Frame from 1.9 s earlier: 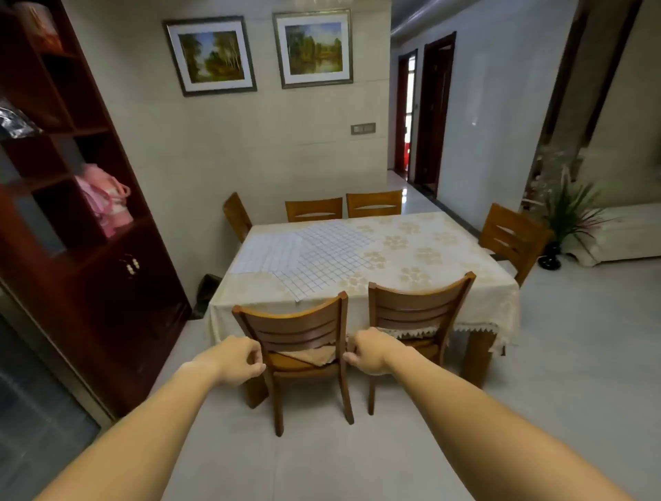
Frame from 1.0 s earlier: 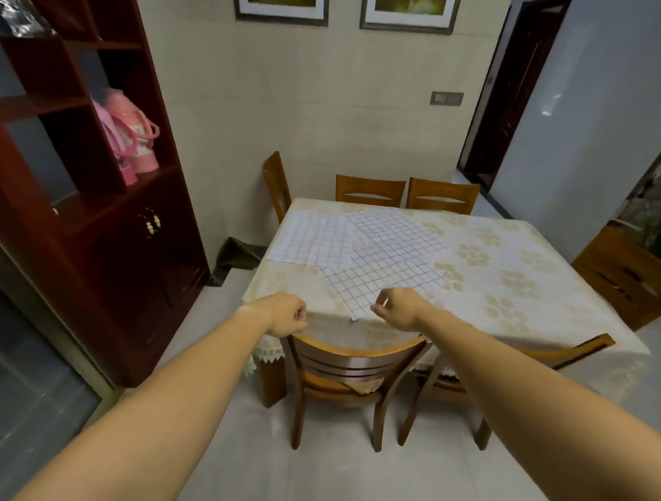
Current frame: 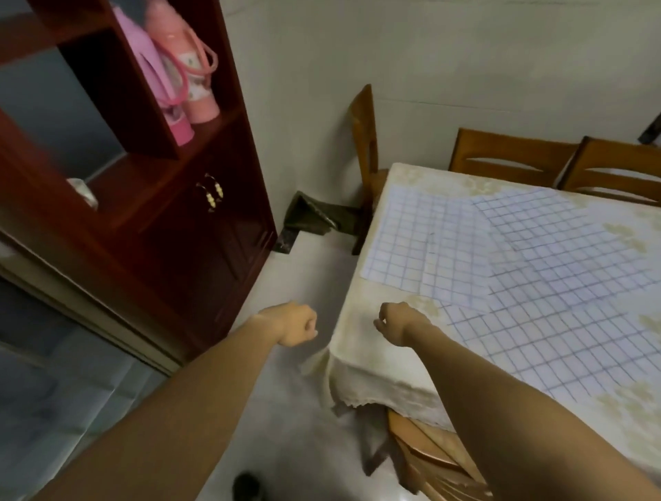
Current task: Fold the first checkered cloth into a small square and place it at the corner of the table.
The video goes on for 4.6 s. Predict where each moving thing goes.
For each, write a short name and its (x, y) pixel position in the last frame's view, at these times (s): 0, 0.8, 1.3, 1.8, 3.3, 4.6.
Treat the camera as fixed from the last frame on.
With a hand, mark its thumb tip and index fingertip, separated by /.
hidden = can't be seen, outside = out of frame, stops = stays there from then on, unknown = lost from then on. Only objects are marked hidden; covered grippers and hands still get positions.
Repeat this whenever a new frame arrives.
left hand: (314, 331)/(304, 336) (298, 226)/(293, 228) (334, 193)/(337, 193) (404, 210)/(430, 206) (426, 234)/(451, 236) (418, 244)/(443, 244)
right hand: (376, 319)/(385, 316) (373, 248)/(379, 255) (374, 213)/(380, 214) (401, 220)/(428, 217) (420, 232)/(446, 244) (432, 286)/(424, 286)

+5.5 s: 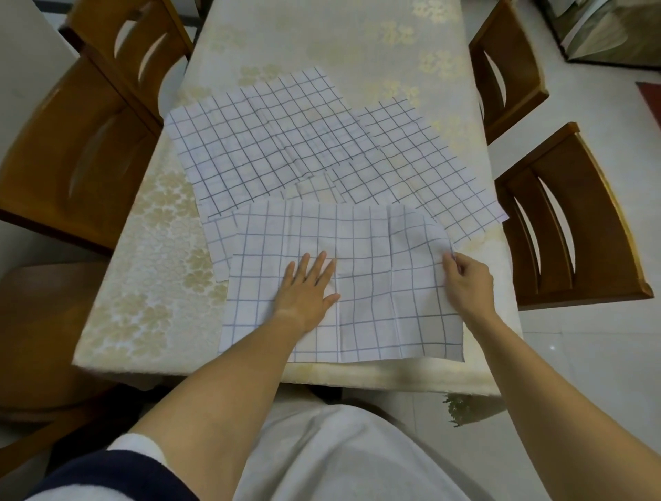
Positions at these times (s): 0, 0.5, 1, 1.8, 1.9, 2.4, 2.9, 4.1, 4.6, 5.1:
white checkered cloth: (340, 280) (344, 279) (319, 273) (305, 280) (304, 283) (294, 285) (290, 284) (316, 283) (320, 273) (319, 270)
left hand: (336, 289)/(328, 256) (342, 296)/(335, 261) (322, 278)/(326, 254) (265, 262)/(254, 251) (262, 268)/(251, 266) (248, 271)/(235, 263) (248, 265)/(232, 251) (337, 224)/(330, 216) (310, 210)/(307, 205) (319, 202)/(312, 203)
right hand: (445, 252)/(443, 277) (442, 251)/(436, 271) (338, 228)/(325, 236) (325, 253)/(342, 242) (334, 265)/(356, 257) (335, 274)/(341, 283) (334, 275)/(344, 271) (349, 258)/(362, 268) (354, 220)/(370, 235) (346, 215)/(351, 221)

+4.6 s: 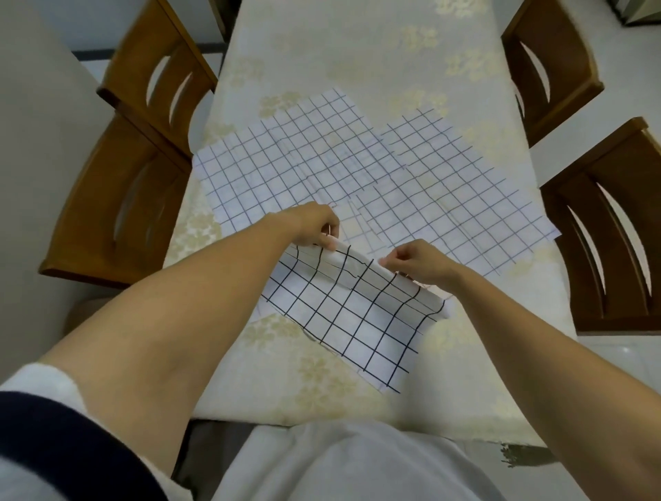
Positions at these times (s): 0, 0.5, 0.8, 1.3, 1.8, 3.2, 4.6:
white checkered cloth: (349, 308) (348, 304) (349, 304) (360, 304) (357, 302) (360, 304) (363, 307)
left hand: (334, 248)/(330, 243) (343, 240)/(336, 240) (329, 244)/(324, 241) (301, 252)/(298, 251) (341, 285)/(337, 254) (359, 307)/(352, 272) (363, 317)/(356, 283)
right hand: (381, 257)/(399, 272) (372, 252)/(378, 256) (389, 251)/(396, 256) (413, 247)/(419, 252) (347, 289)/(357, 261) (429, 299)/(440, 312) (447, 295)/(447, 318)

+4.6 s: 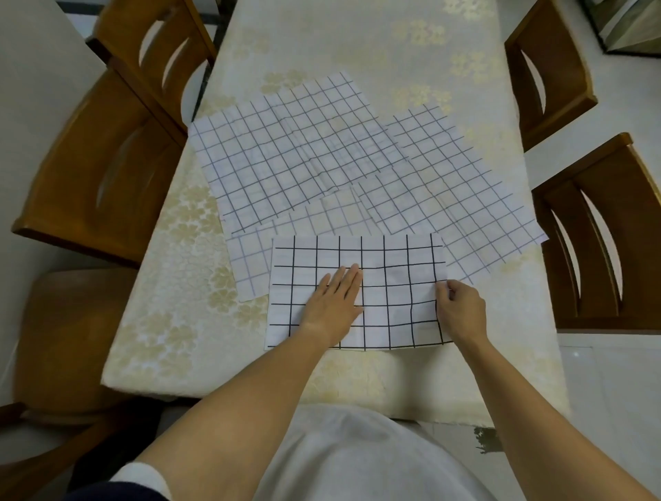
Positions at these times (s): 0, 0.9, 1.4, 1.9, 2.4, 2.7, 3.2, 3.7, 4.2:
white checkered cloth: (360, 292) (322, 287) (313, 292) (310, 291) (316, 292) (315, 291) (313, 293) (343, 328) (350, 311)
left hand: (359, 302)/(355, 269) (298, 230)/(332, 252) (287, 253)/(277, 270) (295, 260)/(287, 233) (322, 282)/(312, 247) (320, 284)/(306, 248) (329, 275)/(324, 244) (363, 282)/(356, 278) (345, 259)/(340, 268)
right hand: (444, 284)/(442, 307) (328, 271)/(332, 285) (339, 282)/(347, 255) (330, 302)/(339, 272) (337, 275)/(349, 246) (350, 264)/(365, 237) (342, 307)/(353, 314) (377, 295)/(377, 306) (387, 278)/(410, 295)

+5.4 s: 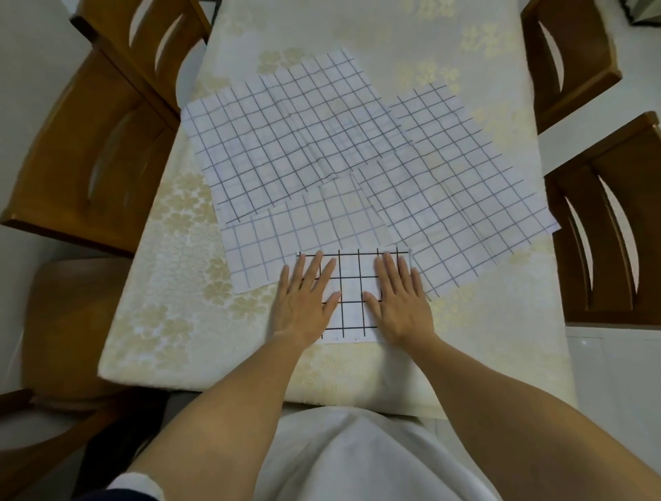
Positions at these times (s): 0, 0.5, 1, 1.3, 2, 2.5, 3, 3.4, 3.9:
white checkered cloth: (353, 295) (357, 295) (356, 295) (354, 296) (355, 295) (325, 300) (331, 300) (330, 305) (355, 298)
left hand: (336, 289)/(326, 256) (345, 293)/(337, 257) (357, 299)/(343, 256) (357, 297)/(346, 259) (355, 296)/(349, 260) (303, 264)/(298, 251) (322, 290)/(318, 261) (335, 270)/(359, 253) (336, 260)/(335, 260)
right hand: (367, 291)/(383, 258) (377, 258)/(389, 230) (384, 259)/(397, 258) (397, 288)/(403, 297) (376, 274)/(382, 289) (314, 289)/(321, 290) (344, 294)/(347, 262) (348, 295)/(357, 295) (363, 267)/(371, 271)

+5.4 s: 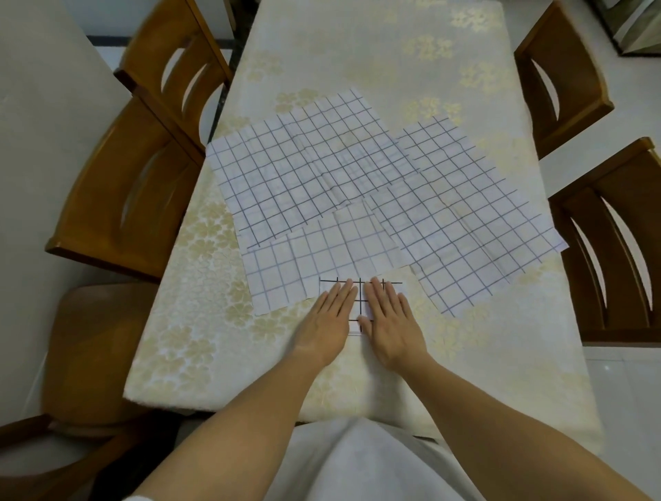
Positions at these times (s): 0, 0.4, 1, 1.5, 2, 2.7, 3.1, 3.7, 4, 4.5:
white checkered cloth: (360, 307) (361, 307) (361, 309) (358, 309) (360, 310) (361, 310) (366, 277) (459, 320) outside outside
left hand: (340, 315)/(350, 282) (327, 319)/(332, 284) (316, 325)/(328, 286) (344, 304)/(342, 271) (324, 312)/(315, 281) (337, 286)/(330, 282) (337, 253)/(332, 255) (408, 237)/(412, 243) (633, 389)/(626, 414) outside
right hand: (362, 314)/(372, 282) (374, 311)/(390, 280) (379, 319)/(396, 287) (357, 306)/(368, 276) (388, 315)/(407, 284) (380, 284)/(387, 284) (396, 257)/(395, 269) (607, 321)/(571, 320) outside outside

